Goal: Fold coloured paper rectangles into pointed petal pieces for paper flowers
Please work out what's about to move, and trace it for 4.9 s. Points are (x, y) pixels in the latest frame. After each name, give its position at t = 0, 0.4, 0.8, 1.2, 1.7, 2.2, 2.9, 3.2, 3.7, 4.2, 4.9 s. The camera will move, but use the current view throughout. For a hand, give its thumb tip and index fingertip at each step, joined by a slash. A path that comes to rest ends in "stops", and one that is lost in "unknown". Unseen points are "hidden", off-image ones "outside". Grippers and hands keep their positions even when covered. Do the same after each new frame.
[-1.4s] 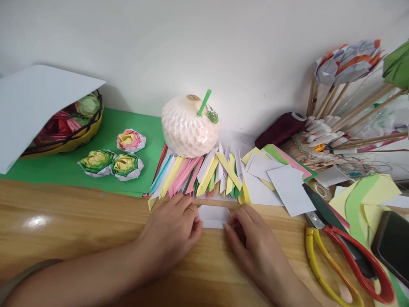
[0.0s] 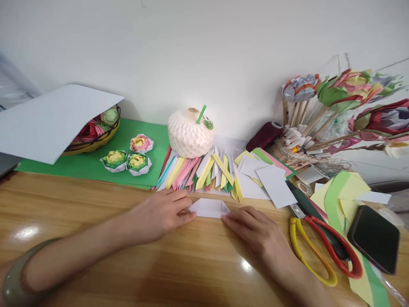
white folded paper petal: (210, 208) (208, 209) (199, 228) (210, 215) (211, 215) (211, 214) (212, 211) stops
left hand: (191, 215)/(194, 214) (186, 213)/(190, 216) (197, 219)/(204, 208) (202, 216)/(199, 218) (198, 214)/(194, 220) (200, 217)/(198, 221) (201, 214)/(199, 218) (200, 212)/(198, 217) (203, 212)/(200, 214) (199, 210)/(198, 214) (201, 212)/(207, 210)
right hand: (234, 229)/(221, 219) (240, 231)/(221, 224) (218, 253)/(197, 242) (225, 226)/(213, 214) (230, 219)/(224, 219) (228, 216)/(224, 218) (224, 212)/(224, 218) (224, 211)/(224, 218) (224, 210)/(224, 219) (224, 210)/(224, 218) (225, 209)/(224, 215)

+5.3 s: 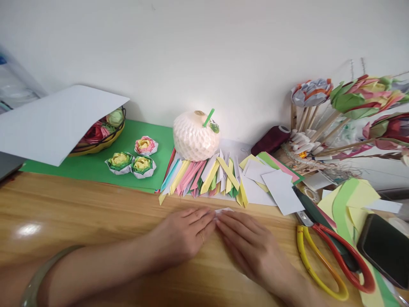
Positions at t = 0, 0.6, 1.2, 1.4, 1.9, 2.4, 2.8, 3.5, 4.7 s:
white folded paper petal: (219, 213) (214, 215) (219, 215) (217, 218) (216, 218) (213, 219) (216, 218) (214, 220) (207, 229)
left hand: (206, 233)/(216, 222) (200, 237)/(211, 223) (202, 237)/(211, 223) (201, 239)/(211, 226) (199, 238)/(209, 225) (199, 239)/(212, 228) (197, 236)/(209, 229) (195, 234)/(202, 230) (202, 224)/(200, 227)
right hand: (231, 236)/(216, 222) (228, 239)/(214, 216) (230, 220)/(224, 208) (227, 217)/(224, 217) (228, 216)/(227, 222) (229, 216)/(227, 222) (234, 214)/(228, 220) (229, 234)/(218, 225) (217, 227)/(219, 234)

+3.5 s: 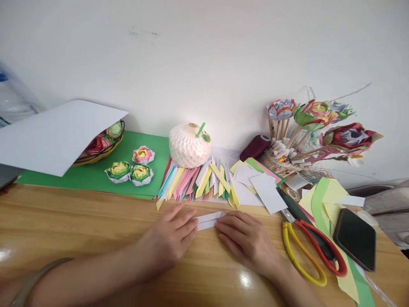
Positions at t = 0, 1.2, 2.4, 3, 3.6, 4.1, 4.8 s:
white folded paper petal: (208, 221) (203, 230) (214, 221) hidden hidden hidden hidden
white paper rectangle: (268, 194) (268, 194) (268, 194) (258, 183) (218, 222) (207, 223) (208, 220)
left hand: (192, 234)/(198, 231) (197, 225)/(196, 228) (195, 212)/(193, 223) (201, 243)/(199, 246) (200, 243)/(214, 240) (194, 234)/(193, 236) (190, 216)/(187, 225)
right hand: (222, 233)/(212, 225) (211, 228)/(214, 233) (231, 222)/(230, 233) (260, 179)/(258, 178) (238, 238)/(229, 232) (223, 235)/(216, 235) (225, 218)/(228, 226)

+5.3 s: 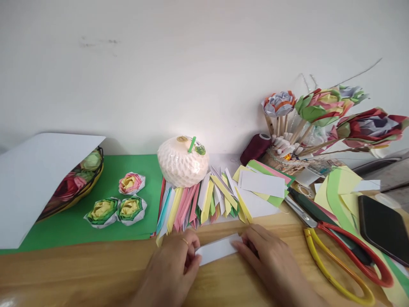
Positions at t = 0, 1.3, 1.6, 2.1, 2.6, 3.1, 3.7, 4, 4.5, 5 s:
white paper rectangle: (218, 249) (227, 248) (230, 249) (225, 254) (220, 256) (221, 256) (218, 256) (219, 262) (220, 272) (212, 290)
left hand: (189, 254)/(197, 253) (207, 261)/(219, 255) (207, 265)/(220, 253) (205, 286)/(211, 261) (195, 288)/(200, 265) (195, 292)/(200, 264) (190, 282)/(197, 262) (191, 288)/(197, 267) (183, 282)/(191, 277) (207, 297)/(212, 250)
right hand: (235, 238)/(246, 250) (235, 237)/(246, 248) (247, 235)/(243, 240) (227, 305)/(218, 255) (243, 288)/(240, 247) outside/(205, 270) (255, 285)/(248, 251) (249, 271)/(243, 242) (230, 273)/(234, 250) outside

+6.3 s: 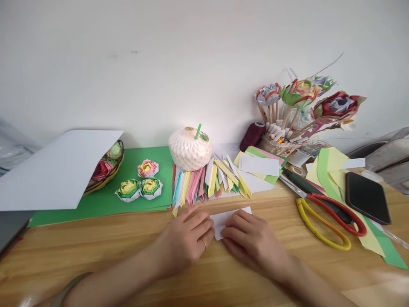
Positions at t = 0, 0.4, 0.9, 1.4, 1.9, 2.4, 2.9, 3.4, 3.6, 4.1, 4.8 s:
white paper rectangle: (227, 222) (231, 216) (228, 214) (228, 212) (227, 212) (222, 218) (235, 241) (235, 244) stops
left hand: (211, 235)/(215, 231) (213, 244)/(220, 239) (213, 246)/(221, 241) (218, 243)/(223, 235) (219, 242)/(223, 239) (210, 230)/(217, 224) (209, 233)/(218, 228) (208, 233)/(216, 226) (209, 232)/(216, 226) stops
right hand: (225, 236)/(224, 241) (235, 231)/(230, 237) (232, 227)/(233, 235) (228, 222)/(231, 231) (229, 222)/(232, 227) (227, 263)/(215, 233) (228, 215)/(228, 218) (227, 215)/(223, 217) (228, 222)/(221, 221) (229, 226)/(222, 229) (229, 227)/(219, 223)

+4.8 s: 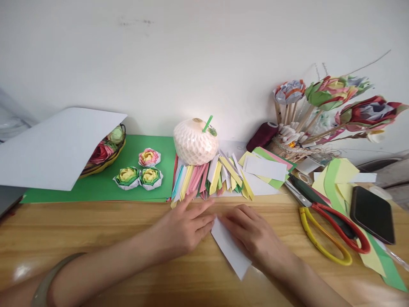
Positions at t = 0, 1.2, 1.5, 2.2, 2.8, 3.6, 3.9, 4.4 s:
white paper rectangle: (231, 246) (223, 218) (219, 213) (218, 214) (221, 214) (231, 241) (228, 248) (225, 247)
left hand: (208, 229)/(216, 223) (211, 238)/(214, 235) (211, 239)/(208, 242) (212, 237)/(210, 239) (213, 235)/(211, 234) (212, 234)/(216, 230) (209, 230)/(213, 228) (208, 231)/(215, 225)
right hand: (229, 228)/(218, 222) (230, 240)/(224, 240) (225, 227)/(225, 234) (224, 223)/(229, 232) (233, 231)/(219, 233) (227, 218)/(222, 214) (229, 218)/(228, 224) (228, 221)/(219, 222)

